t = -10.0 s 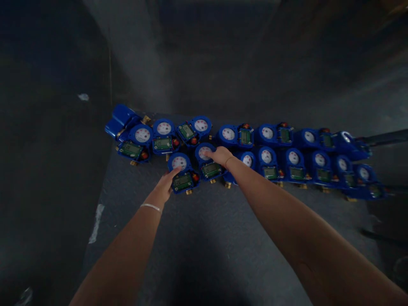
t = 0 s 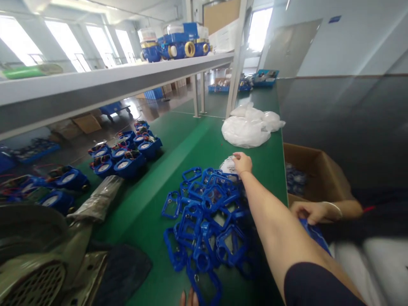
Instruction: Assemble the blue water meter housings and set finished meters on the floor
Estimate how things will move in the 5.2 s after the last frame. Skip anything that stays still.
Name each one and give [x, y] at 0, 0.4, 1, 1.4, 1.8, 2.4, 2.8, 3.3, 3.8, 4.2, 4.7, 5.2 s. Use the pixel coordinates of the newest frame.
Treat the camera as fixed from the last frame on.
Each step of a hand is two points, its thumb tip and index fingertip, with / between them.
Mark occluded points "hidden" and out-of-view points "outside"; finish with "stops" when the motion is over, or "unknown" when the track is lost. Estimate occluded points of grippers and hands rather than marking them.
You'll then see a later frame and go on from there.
blue plastic meter cover with window: [204, 281] [204, 281] outside hidden hidden hidden hidden hidden hidden hidden hidden hidden
bunch of thin white gaskets: [231, 164] [240, 154] outside hidden hidden hidden hidden hidden hidden hidden hidden hidden
right hand: [231, 152]/[234, 151] [246, 149]/[247, 141] outside unknown

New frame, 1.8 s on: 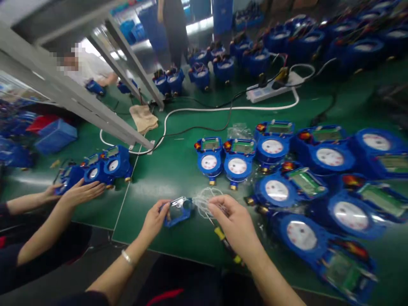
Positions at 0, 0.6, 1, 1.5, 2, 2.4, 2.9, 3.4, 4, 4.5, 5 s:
blue plastic meter cover with window: [178, 211] [161, 223] [155, 223] [152, 231] [152, 231] [152, 231] [152, 231] [152, 231] [155, 226] stops
bunch of thin white gaskets: [207, 204] [183, 203] [191, 200] [195, 194] stops
single thin white gasket loop: hidden hidden [180, 243] [180, 238] [184, 234] [184, 235] [183, 249] [152, 245] [152, 226] stops
left hand: [170, 203]/[172, 204] [151, 215]/[159, 210] [144, 225]/[150, 213] [143, 232]/[142, 220] [176, 221]/[179, 217] [177, 227]/[177, 224] [172, 243]/[172, 236] [142, 245]/[143, 242] [141, 223]/[141, 224] [143, 227]/[147, 217] [142, 223]/[147, 214]
right hand: [209, 209]/[207, 212] [166, 220]/[167, 219] [177, 231]/[184, 229] [185, 233]/[187, 228] [193, 248]/[195, 242] [190, 241]/[194, 239] [192, 243]/[195, 236] [159, 239]/[158, 238] [157, 216]/[159, 217] [154, 217]/[155, 214] [153, 218]/[155, 215]

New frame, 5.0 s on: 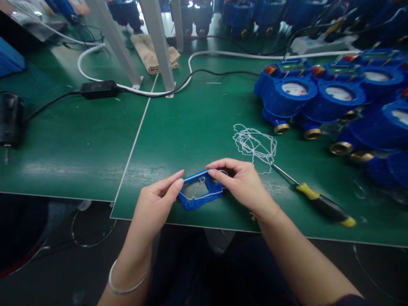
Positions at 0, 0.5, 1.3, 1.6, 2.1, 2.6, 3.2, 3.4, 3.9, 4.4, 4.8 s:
blue plastic meter cover with window: [201, 189] [201, 190] [196, 187] [202, 199] [202, 206] [196, 194] [200, 226] [202, 231] [199, 234] [191, 223] [189, 224]
single thin white gasket loop: [201, 186] [201, 187] [198, 190] [203, 204] [204, 213] [199, 204] [201, 233] [203, 239] [201, 241] [192, 229] [190, 231]
left hand: [183, 181]/[182, 172] [184, 183]/[182, 176] [162, 205]/[154, 180] [166, 212]/[159, 188] [167, 218]/[161, 189] [162, 210]/[154, 188] [183, 214]/[179, 196] [189, 217]/[183, 200] [188, 218]/[184, 203] [179, 209]/[175, 195] [178, 207]/[177, 196]
right hand: [208, 171]/[205, 169] [208, 172]/[206, 166] [237, 168]/[234, 169] [244, 183]/[243, 156] [248, 192]/[234, 164] [246, 194]/[247, 168] [222, 208]/[214, 189] [224, 218]/[214, 195] [225, 218]/[214, 200] [214, 212]/[204, 187] [219, 216]/[205, 198]

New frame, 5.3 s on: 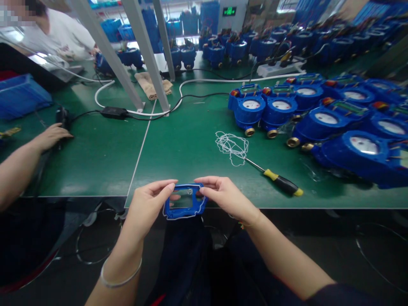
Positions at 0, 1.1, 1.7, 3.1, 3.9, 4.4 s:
blue plastic meter cover with window: [185, 201] [184, 204] [183, 195] [186, 184] [190, 184] [191, 178]
single thin white gasket loop: [185, 202] [185, 206] [183, 195] [186, 183] [189, 184] [190, 178]
left hand: [178, 184]/[177, 181] [178, 186]/[177, 184] [171, 176]/[174, 173] [165, 177]/[172, 166] [181, 186]/[168, 173] [178, 182]/[172, 183]
right hand: [198, 191]/[192, 181] [196, 189]/[190, 186] [199, 187]/[193, 182] [204, 182]/[201, 175] [198, 166]/[198, 158] [202, 167]/[204, 158]

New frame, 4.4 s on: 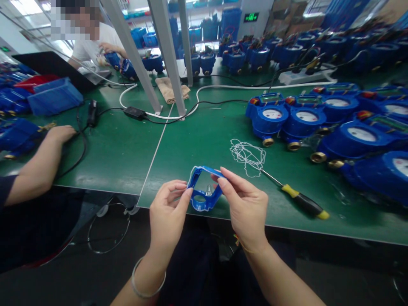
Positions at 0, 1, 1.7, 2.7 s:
blue plastic meter cover with window: [205, 188] [201, 195] [196, 211] [208, 209]
single thin white gasket loop: [204, 188] [201, 196] [196, 213] [208, 209]
left hand: [192, 190]/[185, 189] [193, 178]/[187, 182] [201, 186]/[197, 185] [201, 206]/[195, 193]
right hand: [218, 178]/[220, 168] [212, 185]/[213, 176] [202, 191]/[200, 186] [217, 191]/[213, 187]

